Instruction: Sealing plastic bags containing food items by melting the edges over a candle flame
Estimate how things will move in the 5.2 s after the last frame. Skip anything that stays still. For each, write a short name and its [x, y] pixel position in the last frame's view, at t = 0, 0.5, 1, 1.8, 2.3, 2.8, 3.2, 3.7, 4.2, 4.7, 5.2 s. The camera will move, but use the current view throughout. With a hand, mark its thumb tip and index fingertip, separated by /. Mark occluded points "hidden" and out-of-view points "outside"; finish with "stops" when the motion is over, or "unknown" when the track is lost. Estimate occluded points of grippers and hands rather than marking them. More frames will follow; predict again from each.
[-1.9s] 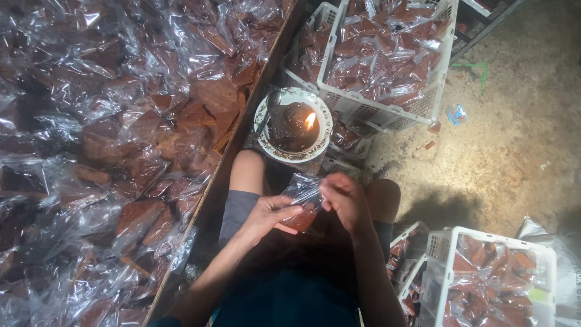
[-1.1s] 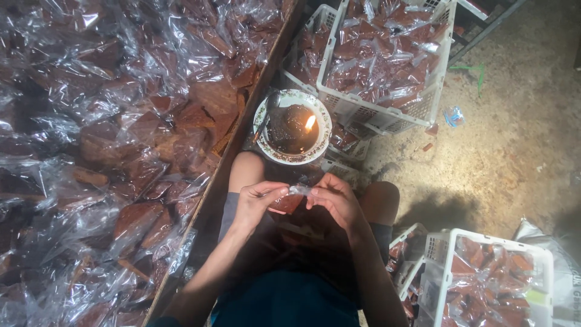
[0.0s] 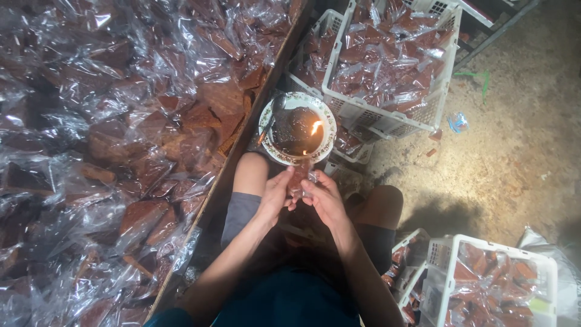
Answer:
clear bag with brown food piece: [300, 179] [318, 210] hidden hidden hidden hidden hidden hidden hidden hidden hidden
clear bag with brown food piece: [193, 147] [193, 147] [193, 146] [278, 192] [302, 200] [302, 225] [302, 229] [293, 209] [294, 197] [299, 187] [296, 178]
left hand: [290, 168]/[299, 178] [269, 174]/[266, 165] [218, 161]/[200, 146] [266, 185]/[264, 188] [294, 197]/[294, 184] [294, 229]/[303, 210] [304, 240]/[303, 220] [292, 211]/[290, 209] [297, 200]/[294, 188] [288, 185]/[295, 188] [284, 178]/[289, 177]
right hand: [299, 182]/[302, 178] [310, 198]/[315, 197] [311, 212]/[311, 206] [286, 183]/[283, 182] [310, 181]/[305, 181] [297, 216]/[297, 194] [297, 200]/[299, 199] [326, 192]/[323, 185] [315, 187]/[317, 195] [301, 169]/[300, 167] [297, 170]/[302, 168]

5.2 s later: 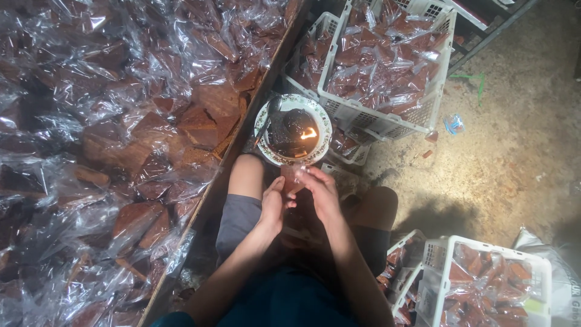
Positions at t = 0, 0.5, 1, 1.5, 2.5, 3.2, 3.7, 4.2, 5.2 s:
clear bag with brown food piece: [292, 179] [319, 204] hidden hidden hidden hidden hidden hidden hidden
clear bag with brown food piece: [193, 161] [193, 163] [192, 164] [192, 166] [311, 193] [295, 192] [289, 178] [289, 197] [297, 212]
left hand: [280, 179]/[286, 178] [233, 148]/[229, 139] [213, 142]/[194, 143] [212, 174]/[210, 154] [292, 195]/[271, 161] [292, 185]/[300, 187] [281, 181]/[286, 173] [296, 197]/[292, 190] [298, 215]/[301, 207]
right hand: [293, 171]/[298, 169] [313, 196]/[320, 193] [310, 204]/[312, 198] [302, 207]/[302, 203] [303, 195]/[301, 206] [302, 194]/[306, 177] [298, 204]/[301, 211] [305, 188]/[309, 185] [311, 211]/[304, 203]

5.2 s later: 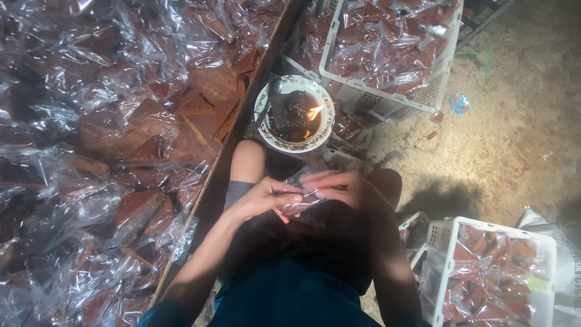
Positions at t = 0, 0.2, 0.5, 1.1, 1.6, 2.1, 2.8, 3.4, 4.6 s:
clear bag with brown food piece: [298, 197] [292, 181] [293, 175] [308, 153] [314, 180] hidden hidden hidden hidden
clear bag with brown food piece: [149, 149] [149, 149] [149, 149] [149, 149] [149, 149] [141, 153] [287, 185] [302, 181] [292, 175]
left hand: [299, 200]/[302, 192] [298, 183]/[295, 170] [289, 162]/[291, 160] [294, 169]/[308, 176] [286, 176]/[276, 167] [162, 161]/[144, 148] [273, 162]/[284, 172] [290, 172]/[306, 180] [287, 173]/[287, 172]
right hand: [312, 196]/[304, 188] [315, 175]/[312, 171] [320, 172]/[312, 155] [308, 134]/[301, 142] [306, 165]/[306, 158] [307, 194]/[305, 186] [304, 166]/[304, 176] [311, 174]/[316, 164] [300, 174]/[298, 162]

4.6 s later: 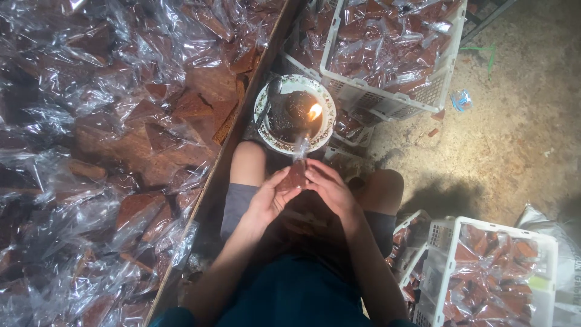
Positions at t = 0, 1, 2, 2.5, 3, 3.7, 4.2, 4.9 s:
clear bag with brown food piece: [294, 174] [320, 178] hidden hidden hidden hidden hidden hidden
clear bag with brown food piece: [163, 139] [163, 139] [284, 190] [299, 206] [290, 185] [313, 147] [307, 183] hidden
left hand: [288, 171]/[288, 170] [284, 171]/[275, 163] [290, 181]/[282, 178] [303, 215]/[302, 205] [292, 187]/[291, 171] [297, 161]/[312, 168] [294, 176]/[288, 173] [196, 184]/[181, 162]
right hand: [302, 172]/[299, 160] [319, 163]/[321, 157] [292, 173]/[294, 173] [317, 186]/[316, 186] [312, 178]/[308, 176] [318, 125]/[312, 129] [311, 163]/[309, 156] [298, 209]/[296, 202]

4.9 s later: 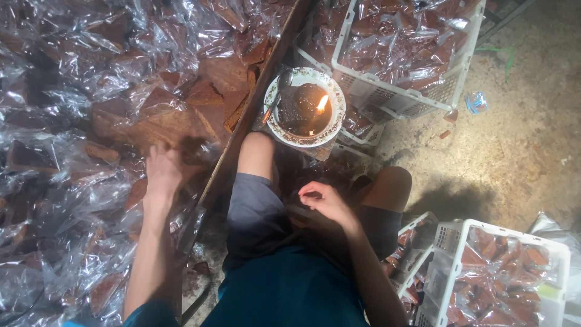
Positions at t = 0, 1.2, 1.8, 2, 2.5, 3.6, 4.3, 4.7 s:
clear bag with brown food piece: [186, 169] [310, 181] [298, 193] [298, 176] [310, 151] hidden hidden hidden
clear bag with brown food piece: [161, 101] [161, 101] [161, 101] [161, 101] [161, 101] [156, 109] [289, 167] [296, 164]
left hand: [203, 172]/[189, 150] [310, 187]/[308, 171] [303, 195]/[304, 189] [307, 180]/[305, 164] [294, 149]/[316, 164] [182, 124]/[168, 112] [284, 164]/[278, 154] [290, 156]/[284, 155]
right hand: [302, 202]/[300, 195] [336, 163]/[347, 165] [311, 189]/[304, 171] [320, 172]/[322, 174] [306, 121]/[314, 126] [313, 192]/[312, 185] [307, 173]/[304, 172] [309, 171]/[311, 163]

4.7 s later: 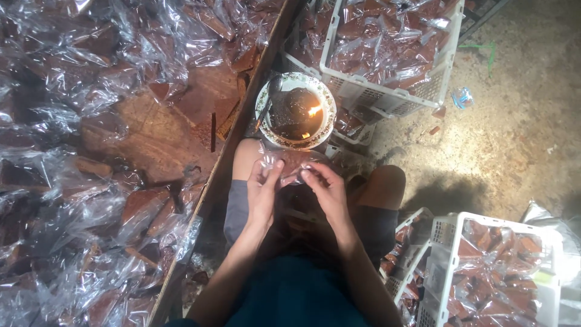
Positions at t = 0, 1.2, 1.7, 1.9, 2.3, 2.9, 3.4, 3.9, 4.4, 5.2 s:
clear bag with brown food piece: [289, 167] [300, 222] [299, 191] [297, 174] [299, 162] [304, 169] hidden hidden hidden hidden
clear bag with brown food piece: [163, 91] [163, 91] [163, 91] [163, 91] [163, 91] [163, 91] [156, 107] [207, 117] [301, 189] [312, 206]
left hand: [283, 160]/[277, 158] [312, 221]/[301, 227] [306, 195]/[306, 184] [304, 173]/[299, 161] [294, 156]/[299, 161] [289, 168]/[295, 170] [171, 110]/[165, 103] [193, 105]/[202, 103] [318, 214]/[296, 180] [312, 200]/[311, 201]
right hand: [302, 173]/[304, 165] [311, 201]/[296, 200] [315, 183]/[304, 174] [318, 163]/[317, 163] [302, 148]/[299, 144] [300, 167]/[304, 140] [320, 189]/[321, 178] [308, 194]/[305, 185] [325, 168]/[318, 175] [350, 159]/[336, 158]

